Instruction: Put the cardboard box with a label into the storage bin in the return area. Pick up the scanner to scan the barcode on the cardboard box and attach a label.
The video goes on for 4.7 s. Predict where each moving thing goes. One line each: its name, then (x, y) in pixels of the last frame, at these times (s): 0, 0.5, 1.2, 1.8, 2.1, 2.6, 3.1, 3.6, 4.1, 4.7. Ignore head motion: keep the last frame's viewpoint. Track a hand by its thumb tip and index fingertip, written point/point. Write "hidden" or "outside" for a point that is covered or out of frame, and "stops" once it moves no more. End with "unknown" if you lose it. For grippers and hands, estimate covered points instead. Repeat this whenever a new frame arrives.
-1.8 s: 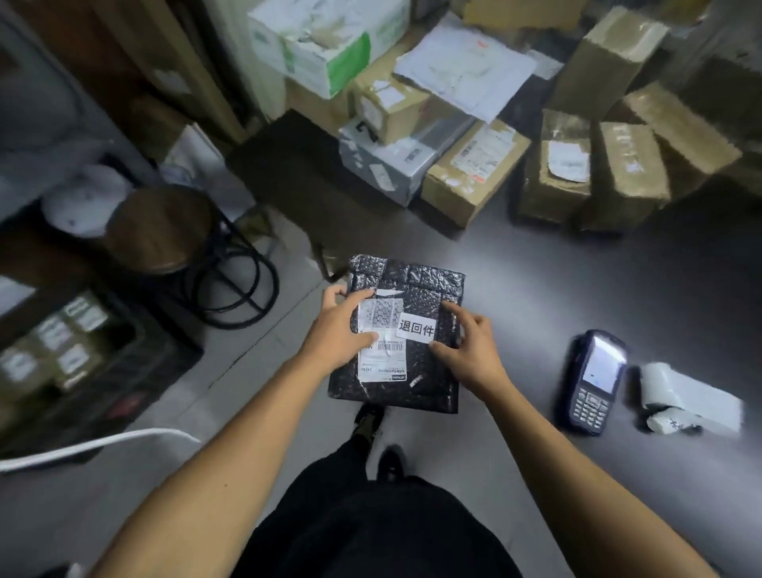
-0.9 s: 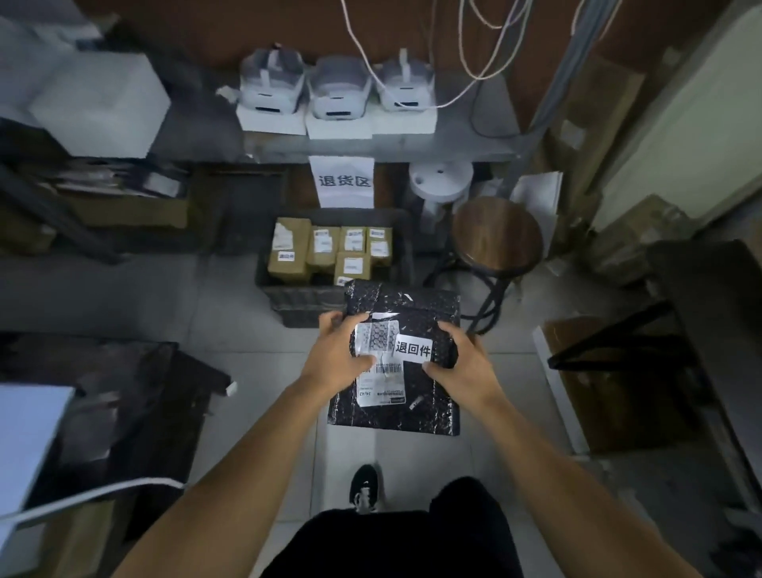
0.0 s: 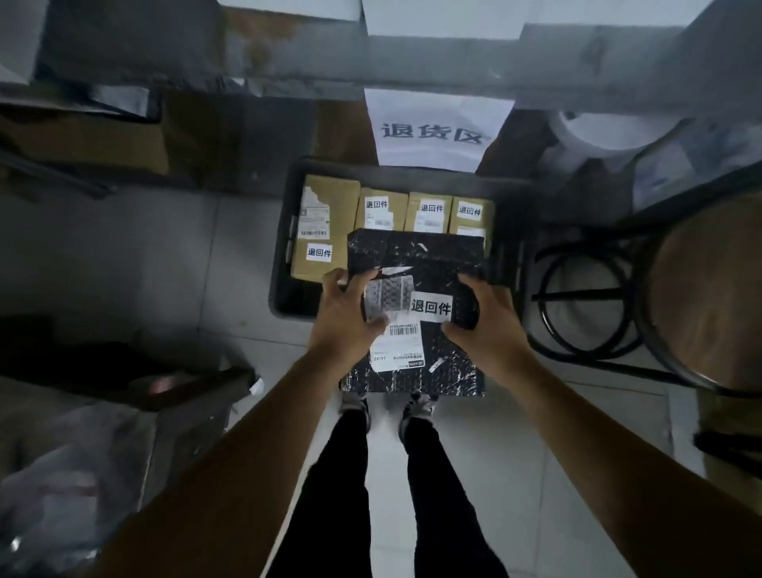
black bubble mailer: (414, 312) (405, 242) (399, 235) (392, 229) (392, 229) (392, 229) hidden hidden hidden hidden
left hand: (388, 316)/(372, 264) (387, 242)/(379, 206) (391, 238)/(380, 200) (521, 365)/(507, 269) outside unknown
right hand: (443, 322)/(462, 271) (415, 246)/(433, 214) (410, 244)/(431, 211) (618, 409)/(688, 333) outside unknown

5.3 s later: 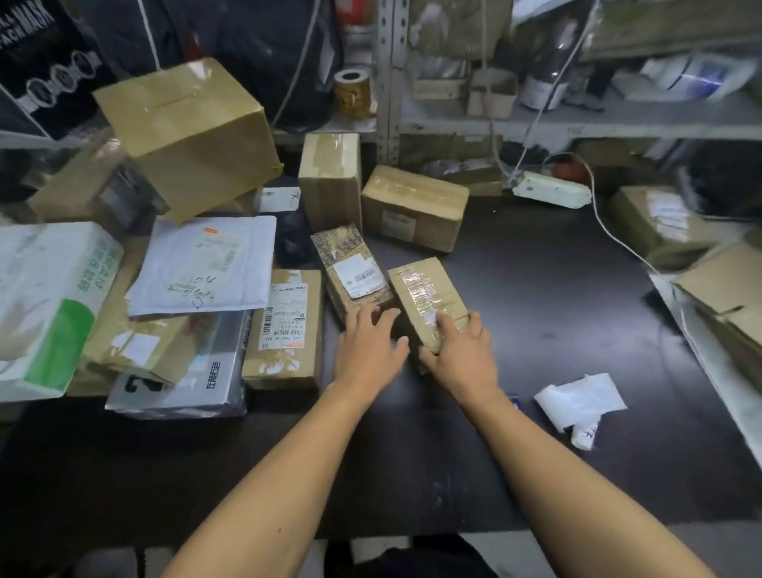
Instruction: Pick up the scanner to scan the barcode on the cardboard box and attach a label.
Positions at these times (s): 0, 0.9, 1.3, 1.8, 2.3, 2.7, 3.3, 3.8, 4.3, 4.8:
taped cardboard box with red-and-white shipping label: (429, 304) (390, 379) (390, 384) (388, 385) (426, 393) (419, 384) (409, 366) (412, 368) stops
handheld barcode scanner: (517, 445) (517, 445) (508, 436) (507, 436) (508, 428) (503, 424) (514, 425) (519, 426) (525, 427) (529, 428)
left hand: (403, 334)/(393, 304) (387, 387)/(350, 346) (361, 387)/(355, 343) (424, 421)/(390, 362) (420, 405)/(416, 357) (418, 407)/(410, 347) (415, 392)/(398, 342) (419, 394)/(404, 344) (422, 395)/(408, 345) (423, 398)/(412, 347)
right hand: (419, 347)/(439, 314) (428, 444)/(427, 407) (494, 446)/(522, 420) (500, 468)/(530, 422) (505, 463)/(531, 428) (504, 464)/(519, 415) (532, 474)/(531, 419) (536, 472)/(533, 412) (539, 472)/(538, 412) (546, 477)/(546, 417)

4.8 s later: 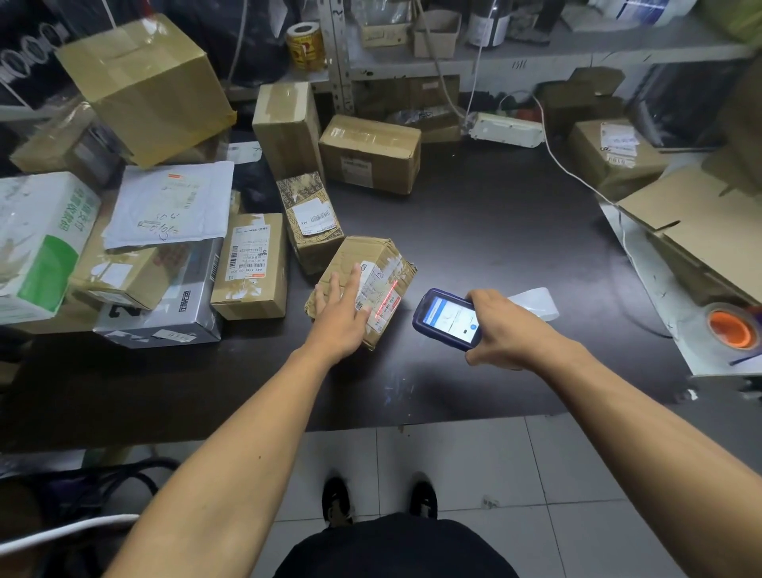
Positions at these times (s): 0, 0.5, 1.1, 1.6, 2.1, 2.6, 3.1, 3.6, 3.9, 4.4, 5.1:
handheld barcode scanner: (458, 324) (465, 328) (437, 343) (440, 351) stops
white strip of label stickers: (535, 306) (535, 306) (535, 306) (535, 306) (524, 309) (504, 317) (503, 319) (502, 308) (487, 307) stops
white return label sticker: hidden hidden hidden hidden hidden hidden (521, 309) (562, 275) (486, 253) (373, 268) (365, 267)
left hand: (366, 305)/(354, 262) (363, 303)/(357, 269) (355, 306)/(333, 283) (361, 283)/(350, 256) (509, 295)/(507, 282) (506, 306)/(506, 290) (506, 309)/(513, 278) (492, 297)/(490, 271) (480, 232)/(472, 232) (369, 269)/(362, 238) (346, 259)/(330, 239)
right hand: (464, 355)/(467, 309) (464, 353)/(478, 323) (417, 357)/(454, 336) (445, 335)/(473, 323) (557, 303)/(575, 303) (531, 320)/(521, 311) (511, 306)/(517, 309) (572, 273)/(570, 276) (492, 253)/(496, 255) (384, 261)/(386, 249) (380, 257)/(389, 246)

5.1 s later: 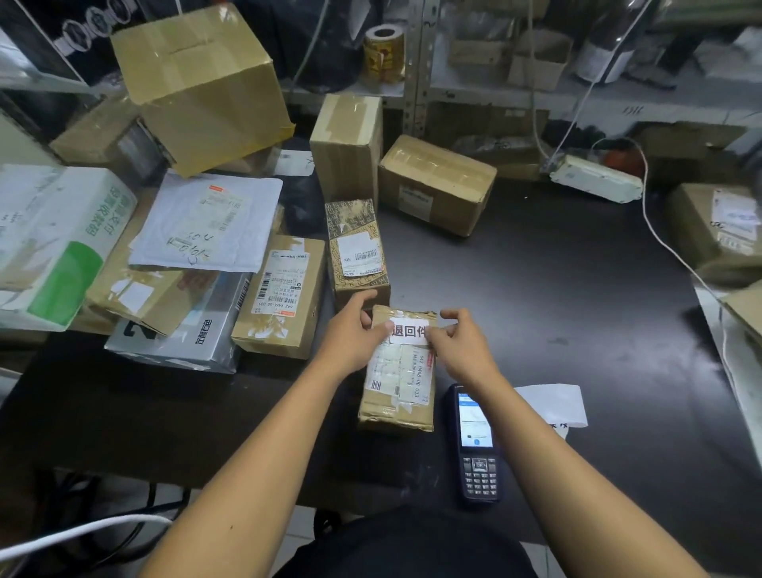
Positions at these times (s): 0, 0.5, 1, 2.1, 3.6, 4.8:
taped cardboard box with red-and-white shipping label: (400, 368) (396, 367) (379, 387) outside outside outside
white return label sticker: (408, 331) (402, 339) (372, 359) outside outside outside
left hand: (389, 320)/(373, 289) (386, 381)/(381, 337) (372, 410)/(364, 357) outside outside outside
right hand: (428, 325)/(439, 310) (412, 391)/(422, 344) (390, 415)/(402, 364) outside outside outside

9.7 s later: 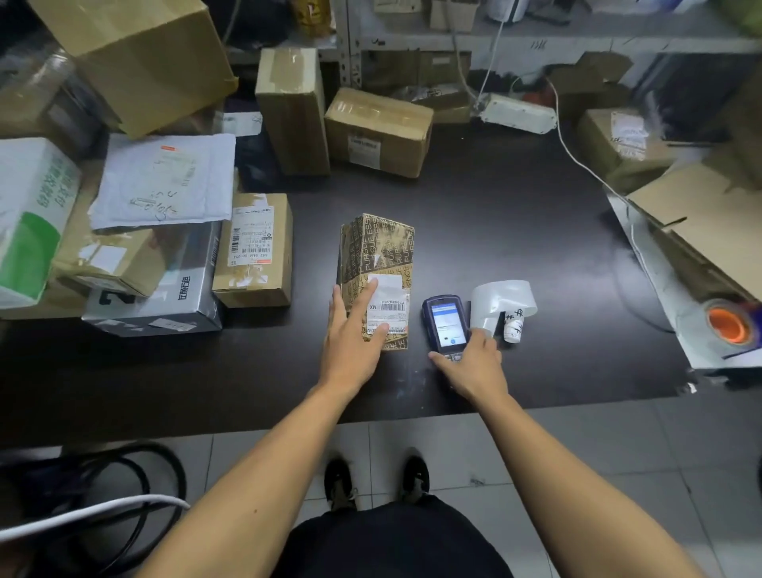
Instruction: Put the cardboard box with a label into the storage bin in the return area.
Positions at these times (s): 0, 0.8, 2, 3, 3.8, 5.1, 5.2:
black-patterned cardboard box: (379, 281) (365, 271) (358, 293) (354, 301) stops
handheld barcode scanner: (449, 337) (446, 348) (451, 335) (434, 348) stops
white strip of label stickers: (504, 306) (504, 306) (504, 306) (499, 304) (488, 308) (493, 300) (493, 300)
white return label sticker: hidden hidden hidden hidden (505, 292) (504, 258) (488, 260)
left hand: (383, 324)/(372, 278) (381, 316)/(364, 272) (374, 324)/(346, 286) (425, 294)/(425, 269) (490, 292)/(488, 274) (494, 241)/(492, 235) (481, 235)/(475, 233)
right hand: (432, 354)/(471, 332) (446, 367)/(459, 330) (439, 353)/(468, 328) (485, 334)/(497, 331) (517, 310)/(503, 300) (517, 255)/(520, 259) (496, 253)/(499, 257)

